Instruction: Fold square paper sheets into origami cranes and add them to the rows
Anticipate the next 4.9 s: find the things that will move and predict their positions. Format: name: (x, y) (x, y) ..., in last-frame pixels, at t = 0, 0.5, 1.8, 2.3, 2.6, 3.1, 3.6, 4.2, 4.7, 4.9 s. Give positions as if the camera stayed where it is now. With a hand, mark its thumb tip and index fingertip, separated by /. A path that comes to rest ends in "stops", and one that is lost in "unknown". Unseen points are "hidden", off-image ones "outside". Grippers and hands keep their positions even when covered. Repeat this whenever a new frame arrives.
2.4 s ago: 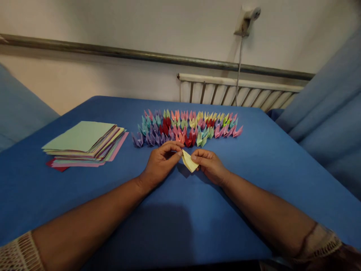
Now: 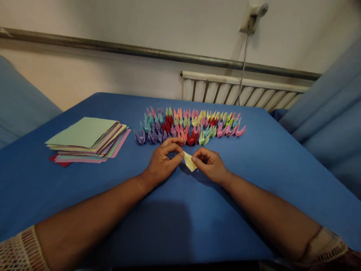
pale yellow origami crane: (190, 162) (191, 160) (188, 151) (191, 156) (188, 153) (187, 152) (192, 150) (194, 152) (189, 154) (189, 153)
left hand: (184, 153)/(184, 157) (183, 150)/(184, 153) (192, 157)/(186, 157) (193, 159)/(189, 159) (189, 157)/(189, 157) (189, 157)/(186, 157) (192, 157)/(189, 154) (192, 156)/(191, 155) (194, 161)/(191, 154) (193, 160)/(188, 156)
right hand: (191, 160)/(195, 163) (192, 158)/(196, 161) (191, 156)/(195, 162) (197, 150)/(197, 163) (194, 154)/(194, 160) (191, 157)/(196, 155) (192, 157)/(192, 159) (196, 159)/(190, 159) (190, 160)/(192, 160) (192, 159)/(193, 161)

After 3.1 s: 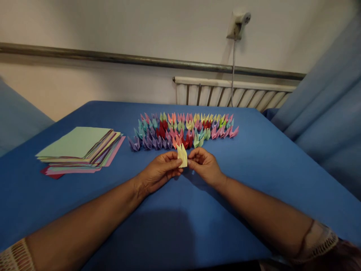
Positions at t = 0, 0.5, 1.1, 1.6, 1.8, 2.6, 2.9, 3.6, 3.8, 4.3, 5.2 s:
pale yellow origami crane: (182, 157) (186, 154) (189, 156) (184, 158) (184, 158) (186, 158) (183, 161) (184, 159) (182, 161) (182, 159) (185, 167)
left hand: (184, 162)/(182, 161) (186, 161)/(185, 159) (187, 161)/(186, 160) (189, 165)/(186, 158) (188, 164)/(183, 161) (188, 164)/(184, 164) (185, 162)/(181, 164) (189, 166)/(190, 157) (187, 161)/(187, 160) (184, 157)/(185, 157) (188, 164)/(190, 166)
right hand: (186, 161)/(191, 159) (187, 161)/(187, 163) (190, 164)/(186, 164) (185, 164)/(188, 164) (186, 164)/(188, 166) (186, 161)/(188, 167) (185, 166)/(187, 170) (187, 164)/(187, 168) (185, 166)/(186, 169) (189, 159)/(191, 160) (190, 163)/(184, 157)

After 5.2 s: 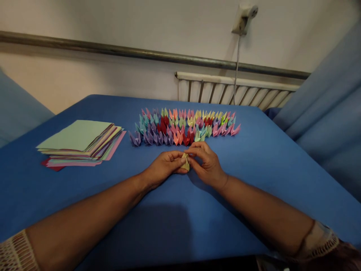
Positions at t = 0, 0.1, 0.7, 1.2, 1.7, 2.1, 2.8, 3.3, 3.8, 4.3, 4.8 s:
pale yellow origami crane: (186, 163) (185, 162) (185, 160) (184, 159) (184, 160) (184, 160) (184, 158) (185, 157) stops
left hand: (189, 160)/(190, 162) (189, 160)/(190, 163) (189, 158)/(190, 162) (188, 155)/(189, 159) (188, 156)/(188, 162) (190, 157)/(188, 163) (189, 156)/(189, 159) (189, 157)/(189, 157) stops
right hand: (190, 159)/(184, 153) (190, 159)/(185, 153) (191, 157)/(190, 157) (188, 154)/(188, 154) (186, 155)/(189, 153) (190, 157)/(188, 157) (190, 156)/(190, 157) (190, 158)/(190, 159) stops

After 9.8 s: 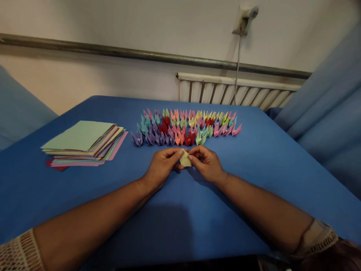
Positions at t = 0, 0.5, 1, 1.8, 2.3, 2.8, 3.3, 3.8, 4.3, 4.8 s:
pale yellow origami crane: (185, 159) (184, 157) (185, 157) (187, 153) (187, 153) (188, 150) (184, 151) (188, 152) (186, 159) (187, 162)
left hand: (186, 152)/(188, 153) (185, 150)/(186, 151) (186, 153)/(185, 153) (185, 150)/(188, 150) (189, 156)/(184, 153) (185, 154)/(183, 151) (184, 153)/(179, 154) (185, 155)/(185, 156) (187, 157)/(185, 155) (186, 161)/(186, 163)
right hand: (189, 157)/(189, 157) (189, 159)/(190, 159) (191, 157)/(190, 159) (191, 154)/(192, 154) (190, 155)/(190, 155) (194, 149)/(194, 149) (191, 155)/(195, 153) (194, 153)/(190, 155) (191, 158)/(188, 159) (190, 160)/(188, 160)

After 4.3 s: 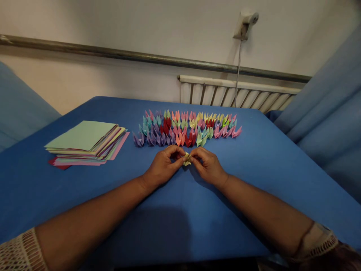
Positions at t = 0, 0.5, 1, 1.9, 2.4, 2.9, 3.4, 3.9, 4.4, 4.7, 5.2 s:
left hand: (188, 158)/(186, 156) (187, 162)/(186, 164) (177, 163)/(179, 165) (182, 163)/(184, 165) (184, 162)/(184, 163) (186, 163)/(188, 163) (182, 162)/(184, 163) (181, 160)/(182, 163) (179, 161)/(181, 163) (179, 162)/(178, 162) (180, 163)/(175, 165)
right hand: (192, 159)/(188, 160) (191, 161)/(189, 161) (196, 160)/(196, 160) (194, 161)/(193, 162) (194, 160)/(194, 162) (190, 161)/(189, 163) (194, 161)/(193, 161) stops

